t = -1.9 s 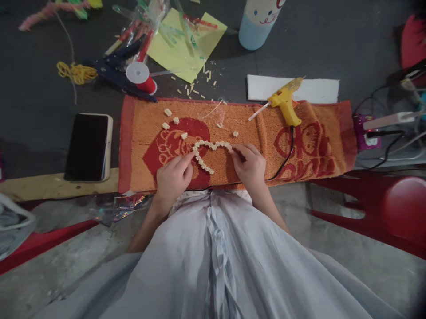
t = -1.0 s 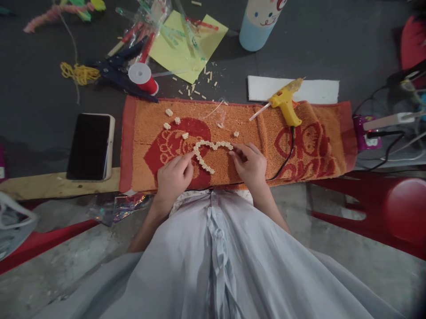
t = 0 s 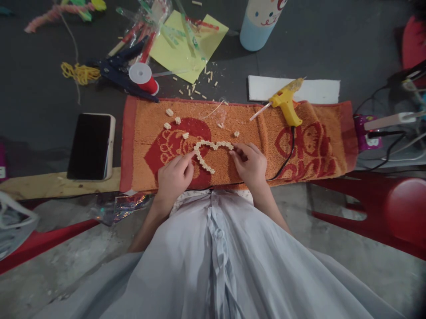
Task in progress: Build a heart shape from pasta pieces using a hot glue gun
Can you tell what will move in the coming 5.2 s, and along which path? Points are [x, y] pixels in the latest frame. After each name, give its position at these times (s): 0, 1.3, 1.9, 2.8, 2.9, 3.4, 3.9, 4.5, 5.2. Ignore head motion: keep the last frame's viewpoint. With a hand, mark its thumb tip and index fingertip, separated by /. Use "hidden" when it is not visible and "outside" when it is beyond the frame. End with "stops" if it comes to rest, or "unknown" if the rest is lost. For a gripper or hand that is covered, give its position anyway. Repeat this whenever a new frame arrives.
left hand: [189, 162]/[194, 152] [189, 162]/[197, 148] [191, 160]/[198, 149] [191, 161]/[199, 150] [191, 162]/[199, 150] [191, 162]/[199, 150] [191, 162]/[198, 150] [190, 154]/[192, 148] [193, 153]/[195, 149]
right hand: [231, 151]/[231, 146] [235, 159]/[230, 150] [234, 160]/[228, 153] [232, 151]/[231, 147] stops

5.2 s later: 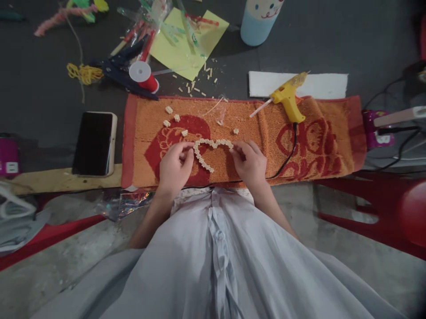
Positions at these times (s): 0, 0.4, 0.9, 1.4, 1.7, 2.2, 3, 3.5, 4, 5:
small pasta piece: [232, 146] [231, 146] [229, 142] [226, 142] [225, 142] [224, 141] [223, 141] [222, 141] [224, 142] [231, 141]
left hand: [191, 150]/[193, 146] [193, 154]/[191, 147] [189, 152]/[187, 145] [186, 152]/[187, 146] [190, 146]/[192, 141] [218, 140]/[219, 139] [220, 140]/[219, 140] [220, 140]/[218, 142] [219, 140]/[219, 141] [227, 139]/[225, 139]
right hand: [232, 149]/[230, 145] [233, 149]/[229, 146] [230, 145]/[227, 141] [227, 145]/[225, 141] [226, 146]/[225, 142] [224, 145]/[225, 140] [227, 143]/[223, 143] [227, 143]/[223, 143] [229, 143]/[222, 142] [234, 143]/[227, 140]

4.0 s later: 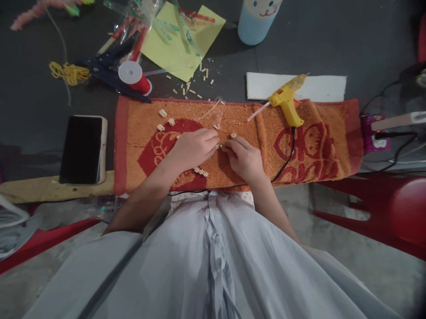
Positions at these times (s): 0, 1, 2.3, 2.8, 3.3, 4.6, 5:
yellow hot glue gun: [286, 97] [286, 97] [286, 97] [286, 94] [349, 85] [257, 155] [258, 155]
partial pasta heart outline: [201, 158] [206, 159] [206, 159] [206, 159] [206, 159] [209, 153] [209, 152]
left hand: [216, 146]/[216, 146] [224, 146]/[222, 145] [223, 143]/[215, 155] [230, 148]/[225, 156] [212, 137]/[211, 145] [217, 150]/[217, 150] [216, 150]/[217, 149]
right hand: [227, 148]/[220, 146] [232, 151]/[225, 146] [265, 133]/[261, 128] [280, 105]/[289, 101] [354, 89]/[321, 93] [250, 163]/[246, 176] [250, 163]/[246, 177]

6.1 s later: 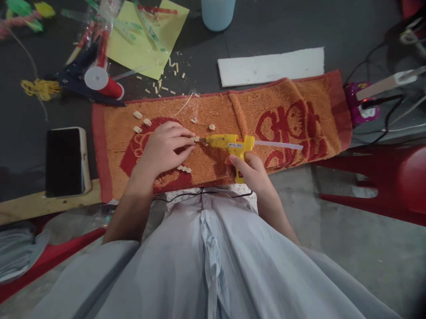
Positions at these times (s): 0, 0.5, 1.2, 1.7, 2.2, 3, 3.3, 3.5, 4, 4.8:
yellow hot glue gun: [233, 145] [267, 124] [253, 110] stops
partial pasta heart outline: [188, 149] [183, 149] [178, 164] [178, 164] [184, 149] [184, 144] stops
left hand: [193, 146]/[196, 146] [191, 138]/[192, 138] [207, 149]/[199, 148] [198, 142]/[195, 149] [195, 142]/[197, 138] [192, 139]/[194, 136] stops
right hand: [229, 155]/[229, 168] [254, 138]/[257, 135] [202, 149]/[200, 148] [198, 152]/[202, 152] [206, 137]/[200, 140] [204, 138]/[195, 138] [203, 137]/[195, 138] [203, 138]/[197, 139] [204, 139]/[198, 142] [203, 137]/[199, 143]

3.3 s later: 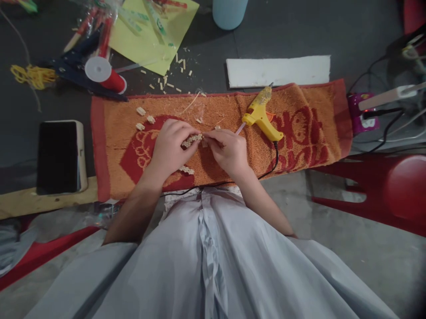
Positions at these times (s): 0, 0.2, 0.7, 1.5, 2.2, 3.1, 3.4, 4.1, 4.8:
small pasta piece: [203, 137] [204, 138] [204, 138] [204, 139] [206, 140] [204, 139] [204, 139] [206, 142] [207, 145]
left hand: [198, 139]/[199, 135] [198, 139]/[198, 135] [198, 139]/[199, 136] [198, 139]/[199, 137] [199, 139]/[200, 137] [199, 140]/[200, 138] [199, 140]/[200, 138] [200, 141]/[201, 137] [184, 146]/[190, 140]
right hand: [209, 137]/[200, 138] [208, 138]/[202, 140] [209, 139]/[203, 142] [209, 138]/[204, 143] [211, 139]/[204, 142] [209, 136]/[203, 143] [209, 136]/[203, 142] [204, 145]/[206, 146] [208, 150]/[205, 146]

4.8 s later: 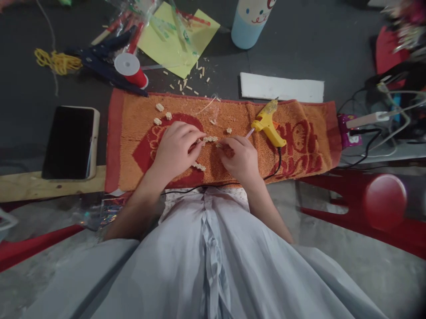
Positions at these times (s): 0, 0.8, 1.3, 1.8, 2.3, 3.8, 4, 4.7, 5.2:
left hand: [201, 141]/[206, 138] [217, 153]/[218, 148] [209, 150]/[214, 143] [204, 140]/[209, 136] [199, 139]/[205, 136] [176, 149]/[183, 146] stops

